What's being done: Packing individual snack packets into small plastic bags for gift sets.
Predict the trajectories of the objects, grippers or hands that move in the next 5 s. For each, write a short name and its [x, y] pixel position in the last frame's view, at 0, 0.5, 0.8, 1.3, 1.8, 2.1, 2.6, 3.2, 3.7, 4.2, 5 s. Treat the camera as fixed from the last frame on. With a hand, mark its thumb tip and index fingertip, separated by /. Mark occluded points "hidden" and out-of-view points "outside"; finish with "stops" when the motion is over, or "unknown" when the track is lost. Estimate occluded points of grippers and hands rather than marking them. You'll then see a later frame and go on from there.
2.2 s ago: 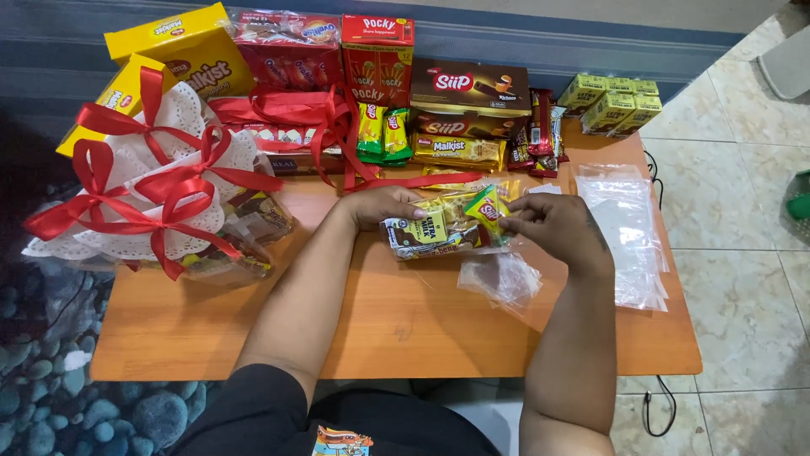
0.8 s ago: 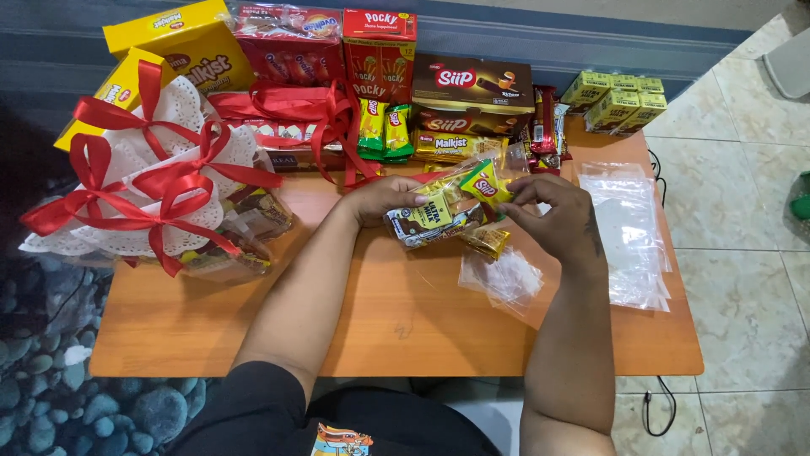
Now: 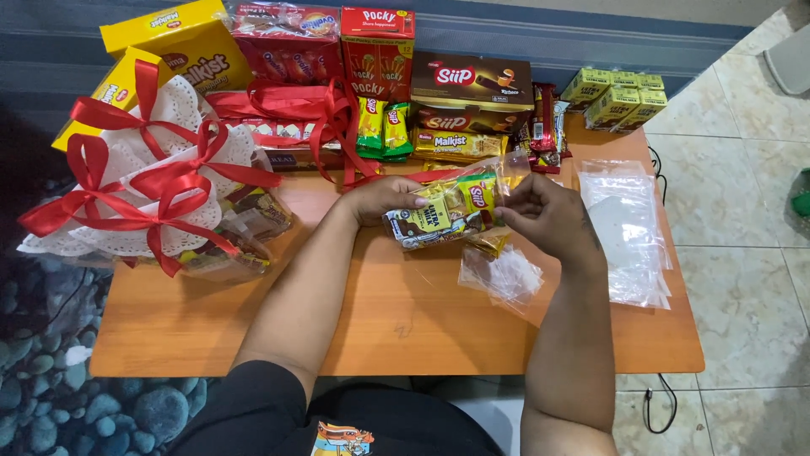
clear zip pouch with milk carton and snacks: [456, 203] [458, 210] [456, 215] [455, 217] [452, 216] [453, 198] [422, 130] [427, 141] [458, 166] [430, 188] [422, 186]
yellow-green Siip snack packet: [477, 196] [472, 203] [471, 210] [464, 211] [458, 211] [455, 193] [406, 127] [413, 140] [446, 165] [416, 185] [407, 184]
small white printed card: hidden hidden hidden hidden hidden hidden [563, 203] [554, 197] [548, 193] [547, 191] [552, 185]
left hand: [429, 205]/[434, 206] [433, 212]/[436, 210] [434, 215]/[438, 211] [435, 218]/[439, 213] [432, 217]/[439, 212] [429, 203]/[438, 204] [405, 164]/[423, 149] [410, 174]/[408, 165] [439, 213]/[446, 172] [409, 219]/[432, 183] [391, 220]/[353, 163]
right hand: [499, 213]/[508, 199] [497, 210]/[501, 198] [493, 220]/[494, 212] [494, 209]/[487, 193] [497, 207]/[484, 192] [521, 172]/[527, 155] [490, 185]/[494, 167] [531, 194]/[538, 180] [543, 209]/[564, 193] [556, 190]/[560, 187] [560, 184]/[563, 178]

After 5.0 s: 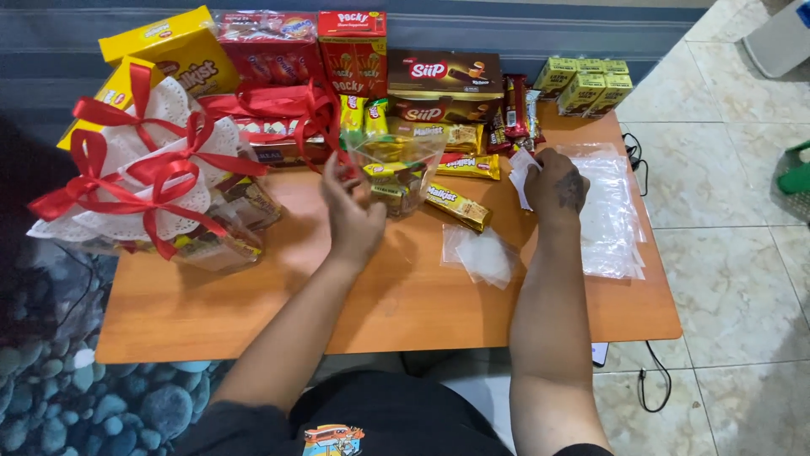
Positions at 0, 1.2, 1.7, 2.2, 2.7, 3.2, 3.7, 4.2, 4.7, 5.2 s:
small white printed card: [524, 168] [519, 146] [501, 182] [473, 211] [479, 214] [459, 227] [455, 224] [439, 220] [430, 229] [430, 227]
small clear plastic sleeve: [480, 253] [459, 235] [439, 223] [432, 223] [422, 222] [422, 218] [424, 219] [423, 216] [431, 227] [433, 225]
left hand: [373, 208]/[334, 155] [441, 216]/[442, 211] [421, 204]/[422, 209] [412, 204]/[416, 209] [406, 207]/[411, 212] [404, 204]/[408, 210] [403, 206]/[407, 208] [404, 206]/[406, 200] [424, 216]/[426, 208] [417, 210]/[430, 205]
right hand: [534, 169]/[538, 164] [531, 147]/[534, 144] [520, 181]/[497, 176] [477, 219]/[493, 194] [497, 220]/[508, 204] [488, 227]/[489, 213] [484, 226]/[483, 208] [469, 221]/[462, 201] [450, 227]/[448, 200] [452, 227]/[467, 202]

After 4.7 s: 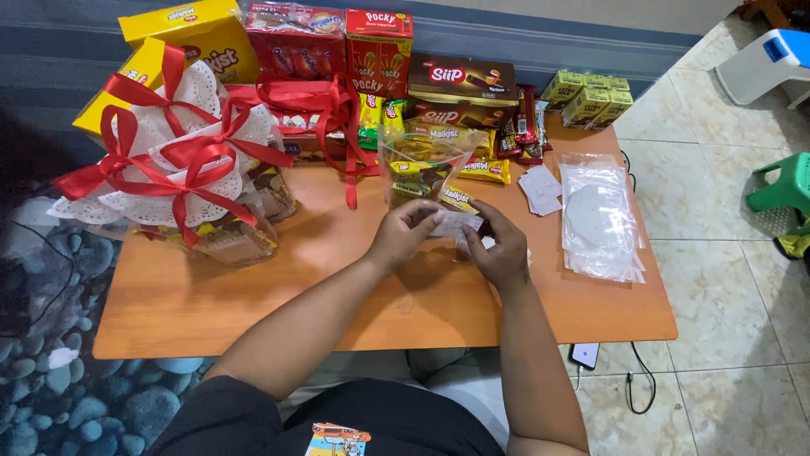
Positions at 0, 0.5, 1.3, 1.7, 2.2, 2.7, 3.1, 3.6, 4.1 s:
right hand: [470, 224]/[471, 198] [470, 225]/[486, 201] [467, 228]/[475, 213] [464, 232]/[474, 215] [472, 224]/[472, 218] [475, 220]/[476, 219] [469, 225]/[472, 223] [472, 221]/[474, 221] [479, 224]/[476, 216]

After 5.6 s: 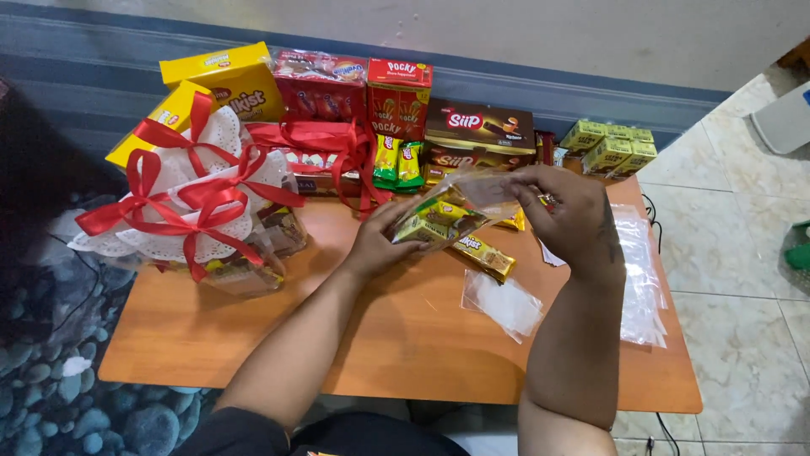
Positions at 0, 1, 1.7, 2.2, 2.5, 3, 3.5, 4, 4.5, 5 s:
clear zip pouch with milk carton and snacks: [453, 213] [437, 204] [443, 211] [444, 214] [447, 220] stops
small white printed card: [491, 191] [490, 208] [480, 218] [473, 224] [467, 227] [461, 232] [466, 237] [461, 238] stops
small clear plastic sleeve: [491, 191] [490, 208] [480, 218] [473, 224] [467, 227] [461, 232] [466, 237] [461, 238] stops
left hand: [424, 245]/[415, 193] [398, 203]/[381, 181] [406, 207]/[388, 185] [407, 209]/[381, 181] [412, 214]/[390, 187] stops
right hand: [513, 182]/[506, 177] [518, 203]/[499, 191] [497, 210]/[484, 206] [488, 223]/[477, 213] [483, 228]/[473, 210] [483, 230]/[469, 215] [487, 234]/[470, 213] [485, 231]/[467, 215] [483, 229]/[471, 209] [486, 235]/[480, 220]

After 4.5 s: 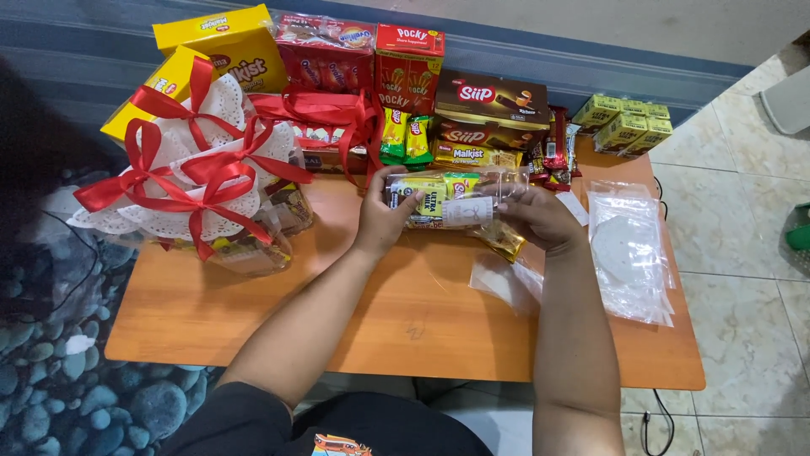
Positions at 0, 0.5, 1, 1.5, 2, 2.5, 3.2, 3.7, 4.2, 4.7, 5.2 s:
small white printed card: [467, 212] [467, 213] [460, 206] [451, 208] [446, 205] [445, 208] [441, 210] [442, 212] [442, 212] [438, 217] [434, 209]
small clear plastic sleeve: [467, 212] [467, 213] [460, 206] [451, 208] [446, 205] [445, 208] [441, 210] [442, 212] [442, 212] [438, 217] [434, 209]
left hand: [423, 195]/[402, 170] [423, 193]/[402, 169] [422, 194]/[401, 169] [423, 197]/[403, 170] [423, 197]/[402, 170] [424, 198]/[403, 172] [424, 198]/[403, 172] [427, 200]/[406, 174] [431, 204]/[410, 176] [436, 213]/[414, 180] [427, 200]/[406, 179]
right hand: [496, 208]/[483, 188] [496, 214]/[490, 199] [490, 211]/[486, 202] [490, 211]/[482, 202] [489, 208]/[480, 191] [492, 208]/[479, 189] [493, 210]/[476, 186] [494, 209]/[478, 189] [500, 217]/[477, 187] [514, 230]/[477, 191] [501, 199]/[484, 180]

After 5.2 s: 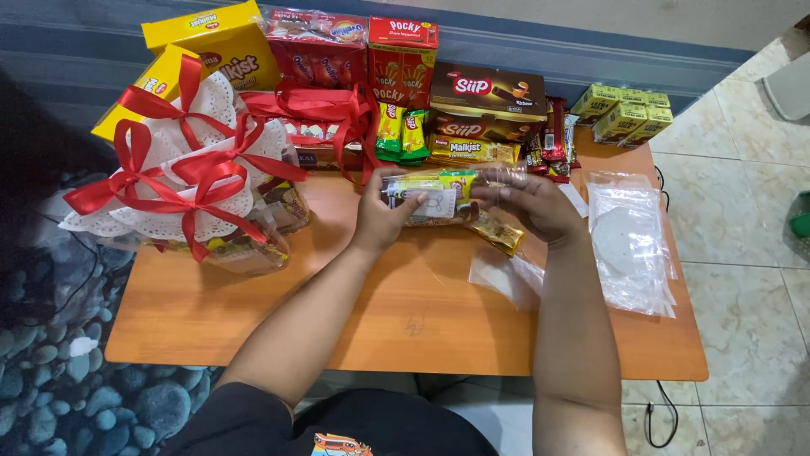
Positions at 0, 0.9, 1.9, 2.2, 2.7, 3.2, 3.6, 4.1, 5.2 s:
clear zip pouch with milk carton and snacks: [451, 196] [467, 212] [438, 180] stops
yellow-green Siip snack packet: [459, 184] [473, 199] [434, 175] [426, 171] [421, 173] [427, 175] [428, 172] [426, 170] [429, 177]
small white printed card: [432, 204] [454, 230] [428, 205] stops
small clear plastic sleeve: [432, 204] [454, 230] hidden hidden hidden hidden hidden hidden hidden
left hand: [423, 195]/[403, 175] [443, 237]/[446, 195] [435, 138]/[454, 138] [410, 123]/[431, 128] [405, 122]/[426, 130] [429, 138]/[426, 140] [430, 135]/[425, 140] [428, 137]/[426, 134] [444, 150]/[438, 141]
right hand: [499, 192]/[481, 174] [521, 171]/[518, 164] [457, 149]/[462, 131] [463, 155]/[477, 119] [468, 148]/[466, 155] [459, 148]/[459, 149] [460, 146]/[463, 145] [460, 149]/[460, 147] [450, 154]/[453, 155]

